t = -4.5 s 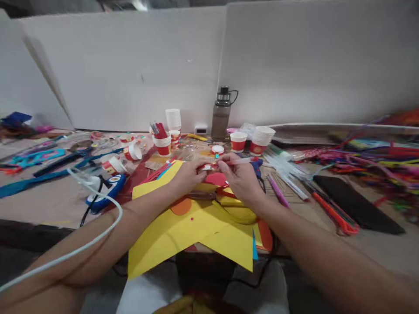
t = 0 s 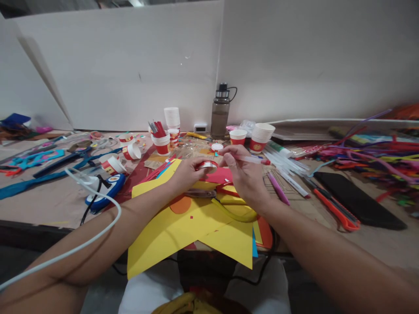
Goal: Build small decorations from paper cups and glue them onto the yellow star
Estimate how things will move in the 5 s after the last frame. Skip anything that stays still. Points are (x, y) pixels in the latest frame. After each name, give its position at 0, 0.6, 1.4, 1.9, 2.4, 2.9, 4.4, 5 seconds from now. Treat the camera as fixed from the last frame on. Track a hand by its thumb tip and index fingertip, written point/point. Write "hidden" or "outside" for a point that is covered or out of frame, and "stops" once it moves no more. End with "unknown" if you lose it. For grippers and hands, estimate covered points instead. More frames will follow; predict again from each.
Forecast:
white cut-off paper cup base: (208, 165) (203, 155) (211, 162) stops
clear pen with red end: (247, 159) (231, 167) (235, 169) (232, 174) (247, 172) (255, 161) (256, 160) (261, 160)
left hand: (213, 168)/(216, 162) (202, 149)/(205, 147) (214, 167)/(211, 157) (214, 167)/(211, 164) (214, 165)/(207, 162) (212, 164)/(215, 157) (213, 165)/(215, 158) (216, 166)/(217, 159)
right hand: (226, 154)/(222, 154) (210, 164)/(212, 157) (217, 165)/(221, 154) (215, 167)/(219, 155) (222, 159)/(223, 154) (227, 154)/(225, 157) (228, 154)/(226, 160) (231, 153)/(228, 159)

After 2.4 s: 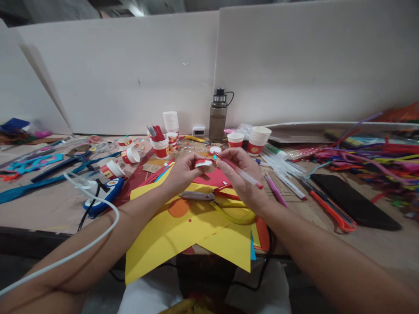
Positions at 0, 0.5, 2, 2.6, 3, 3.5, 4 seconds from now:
clear pen with red end: (244, 174) (252, 164) (252, 163) (257, 163) (249, 168) (245, 169) (244, 169)
left hand: (211, 168)/(205, 166) (210, 167)/(213, 160) (210, 168)/(213, 161) (214, 169)/(215, 162) stops
right hand: (219, 162)/(221, 157) (224, 157)/(222, 160) (225, 157)/(223, 163) (228, 157)/(226, 162) (220, 162)/(218, 166) (218, 163)/(217, 167) (216, 165)/(217, 169)

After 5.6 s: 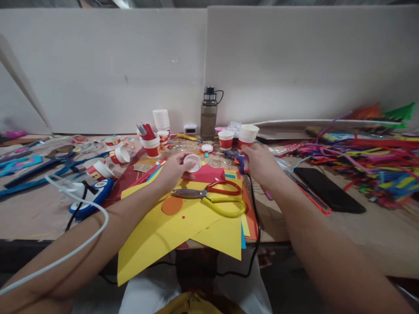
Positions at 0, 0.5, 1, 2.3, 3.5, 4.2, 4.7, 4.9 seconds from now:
white cut-off paper cup base: (192, 163) (190, 162) (194, 161) (207, 169) (208, 185) (183, 145) (177, 138) (180, 139)
scissors with yellow and red handles: (209, 195) (209, 195) (209, 195) (209, 195) (209, 195) (209, 195) (217, 185) (219, 169)
thin red paper ring: hidden hidden (193, 159) (188, 171) hidden (188, 177) stops
left hand: (198, 162)/(197, 157) (195, 161)/(195, 157) (198, 163)/(198, 157) (192, 157)/(193, 164) (204, 171)/(214, 184) (174, 138)/(186, 144) (168, 134)/(176, 132) (171, 134)/(177, 134)
right hand: (245, 159)/(241, 156) (258, 173)/(254, 175) (248, 160)/(249, 162) (213, 163)/(209, 165) (205, 172)/(201, 172) (223, 202)/(211, 190) (229, 191)/(210, 177) (214, 180)/(203, 155)

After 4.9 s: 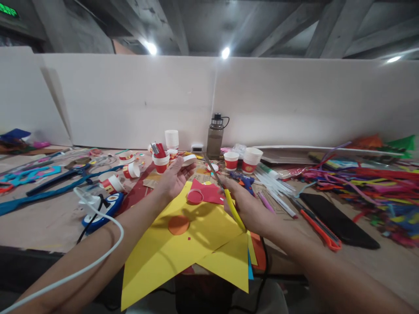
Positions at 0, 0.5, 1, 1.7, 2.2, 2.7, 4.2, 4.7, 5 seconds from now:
left hand: (182, 155)/(187, 154) (183, 157)/(191, 160) (187, 158)/(191, 162) (189, 162)/(193, 163) (190, 163)/(192, 165) (190, 164)/(191, 168) (187, 162)/(192, 162) stops
right hand: (220, 201)/(211, 177) (211, 196)/(210, 197) unknown

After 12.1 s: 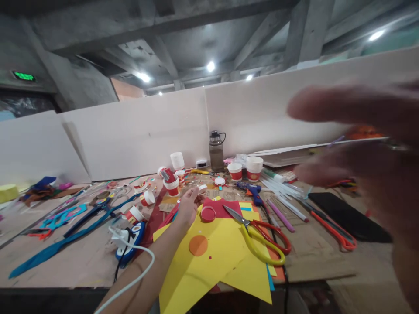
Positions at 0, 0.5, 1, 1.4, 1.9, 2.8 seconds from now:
white cut-off paper cup base: (202, 188) (196, 188) (197, 194) (198, 193) (194, 190) (199, 193)
scissors with yellow and red handles: (251, 228) (249, 226) (249, 223) (237, 196) (228, 201) (228, 203)
left hand: (198, 187)/(201, 189) (188, 183)/(196, 186) (197, 186)/(197, 190) (202, 189)/(199, 189) (197, 185)/(195, 186) (203, 188)/(201, 190)

